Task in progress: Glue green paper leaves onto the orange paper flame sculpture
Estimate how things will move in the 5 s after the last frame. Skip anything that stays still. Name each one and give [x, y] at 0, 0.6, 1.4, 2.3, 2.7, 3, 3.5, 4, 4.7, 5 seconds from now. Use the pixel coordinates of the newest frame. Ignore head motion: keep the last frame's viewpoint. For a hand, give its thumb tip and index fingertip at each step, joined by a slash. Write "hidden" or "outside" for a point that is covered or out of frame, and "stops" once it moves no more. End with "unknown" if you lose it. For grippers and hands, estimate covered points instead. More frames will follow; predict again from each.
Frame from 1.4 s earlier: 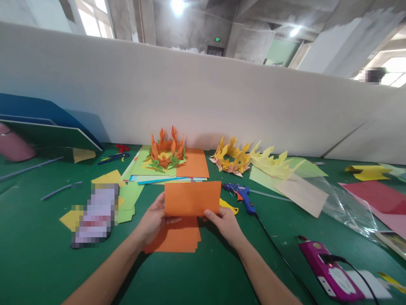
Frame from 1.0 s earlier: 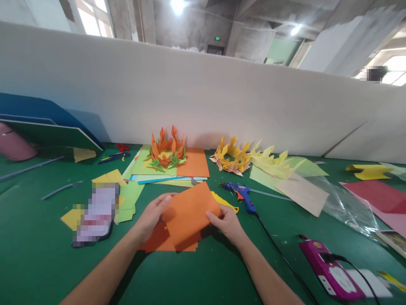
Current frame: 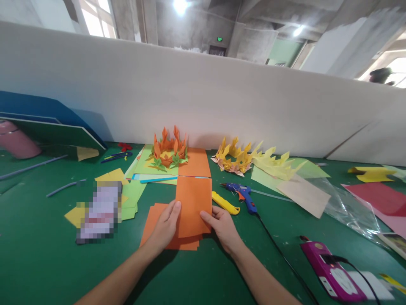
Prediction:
orange paper sheet: [193, 206] [195, 208] [195, 209] [196, 208] [195, 208] [195, 208] [193, 209] [188, 217] stops
left hand: [184, 203]/[185, 202] [192, 206]/[190, 208] [188, 206]/[189, 212] [193, 209]/[193, 204] [183, 203]/[188, 206] [182, 203]/[185, 205] [182, 204]/[181, 197] [177, 211]/[185, 213] [175, 212]/[183, 212] [175, 214]/[186, 206]

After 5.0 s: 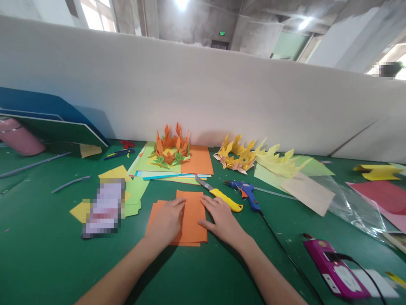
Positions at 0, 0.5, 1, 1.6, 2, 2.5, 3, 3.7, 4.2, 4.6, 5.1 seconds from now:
orange paper sheet: [191, 216] [192, 217] [193, 216] [176, 197] [165, 192] [166, 192] [167, 192] [182, 201] [180, 208] stops
yellow utility knife: [221, 196] [221, 196] [221, 196] [218, 194] [220, 202] [216, 207] [219, 207] [223, 207] [221, 211] stops
left hand: [178, 211]/[189, 203] [176, 212]/[189, 202] [189, 219]/[187, 202] [169, 191]/[169, 189] [155, 187]/[154, 188] [155, 188]/[154, 189] [156, 187]/[155, 190] [180, 201]/[184, 202] [179, 207]/[181, 213] [190, 210]/[192, 201] [189, 211]/[195, 200]
right hand: [198, 220]/[197, 201] [201, 229]/[199, 215] [204, 249]/[205, 226] [224, 201]/[218, 187] [224, 208]/[214, 192] [221, 211]/[209, 200] [225, 212]/[212, 201] [226, 209]/[218, 201] [222, 212]/[215, 205] stops

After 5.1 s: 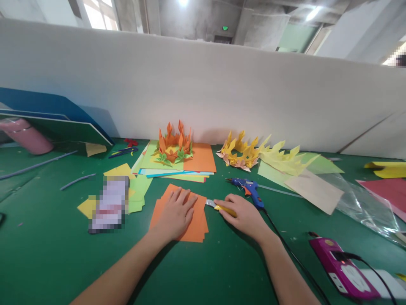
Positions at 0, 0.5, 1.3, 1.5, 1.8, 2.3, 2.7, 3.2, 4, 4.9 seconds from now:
yellow utility knife: [220, 208] [220, 206] [223, 203] [222, 202] [222, 201] [221, 201] [219, 201] [215, 199] [217, 204] [217, 209]
left hand: [192, 207]/[197, 197] [203, 219]/[200, 197] [204, 219]/[198, 195] [205, 219]/[198, 195] [204, 219]/[197, 195] [206, 215]/[197, 200] [193, 205]/[194, 210] [194, 199]/[192, 207] [191, 204]/[187, 195] [193, 209]/[189, 192]
right hand: [222, 210]/[214, 202] [220, 209]/[215, 201] [223, 204]/[218, 198] [222, 203]/[216, 196] [221, 202]/[215, 195] [221, 202]/[215, 196] [220, 203]/[213, 196] [214, 201]/[208, 194] [217, 204]/[211, 197] [217, 209]/[211, 203]

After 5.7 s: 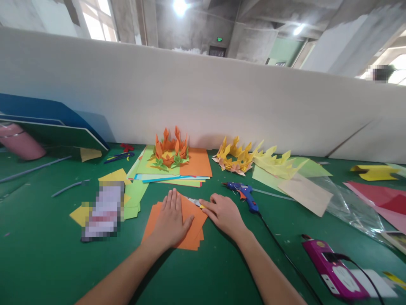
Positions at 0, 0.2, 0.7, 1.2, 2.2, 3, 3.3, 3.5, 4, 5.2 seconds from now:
orange paper sheet: [183, 214] [183, 215] [184, 215] [184, 216] [186, 212] [193, 213] [194, 216] [194, 216] [194, 211] [197, 213]
stack of orange paper sheets: [175, 230] [175, 230] [175, 230] [175, 230] [181, 233] [190, 227] [191, 230] [191, 229] [191, 233] [191, 233]
yellow utility knife: [204, 207] [200, 204] [199, 193] [207, 182] [212, 185] stops
left hand: [190, 214]/[180, 193] [191, 214]/[179, 193] [191, 214]/[185, 195] [190, 213]/[189, 198] [186, 211]/[182, 209] [183, 203]/[180, 204] [186, 209]/[180, 196] [186, 208]/[182, 195] [190, 205]/[185, 202] [196, 212]/[189, 209]
right hand: [204, 208]/[199, 201] [200, 206]/[196, 199] [200, 196]/[197, 188] [201, 188]/[200, 181] [198, 211]/[194, 207] [210, 199]/[213, 196] [212, 197]/[212, 200] [214, 196]/[209, 199] [213, 197]/[216, 183] [196, 211]/[196, 212]

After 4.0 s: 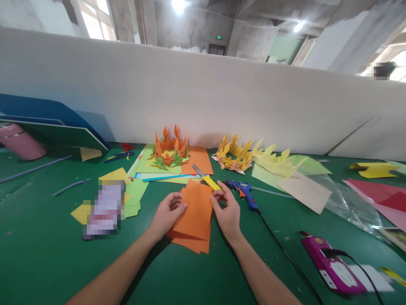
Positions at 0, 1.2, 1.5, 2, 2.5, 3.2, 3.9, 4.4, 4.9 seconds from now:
orange paper sheet: [193, 209] [197, 211] [199, 213] [203, 220] [202, 225] [200, 232] [199, 235] stops
left hand: [189, 203]/[184, 200] [195, 210]/[188, 207] [195, 210]/[187, 200] [195, 211]/[188, 204] [198, 215]/[193, 212] [194, 219]/[202, 215] [193, 221]/[204, 217] [192, 223]/[204, 216] [192, 225]/[205, 216]
right hand: [212, 195]/[215, 181] [195, 209]/[195, 210] [196, 208]/[197, 208] [196, 207]/[194, 203] [198, 204]/[196, 203] [202, 198]/[205, 205] stops

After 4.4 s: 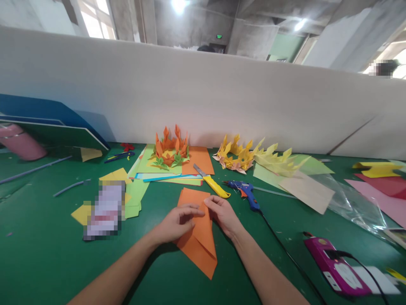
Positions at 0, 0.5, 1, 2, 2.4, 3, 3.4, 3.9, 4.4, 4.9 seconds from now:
orange paper sheet: [200, 237] [199, 239] [201, 236] [202, 219] [201, 223] [199, 217] [195, 210] [189, 209] [188, 207] [195, 203]
left hand: [194, 224]/[206, 216] [194, 226]/[206, 216] [194, 225]/[207, 215] [195, 213]/[200, 203] [195, 214]/[202, 199] [195, 211]/[198, 196] [192, 205]/[193, 190] [184, 194]/[180, 181] [181, 191]/[175, 179] [187, 196]/[173, 182]
right hand: [203, 200]/[207, 206] [203, 201]/[208, 206] [206, 195]/[207, 201] [201, 200]/[204, 204] [199, 202]/[201, 207] [197, 203]/[199, 207] [196, 205]/[200, 209] [196, 206]/[201, 209] [200, 201]/[204, 207] [202, 205]/[206, 195]

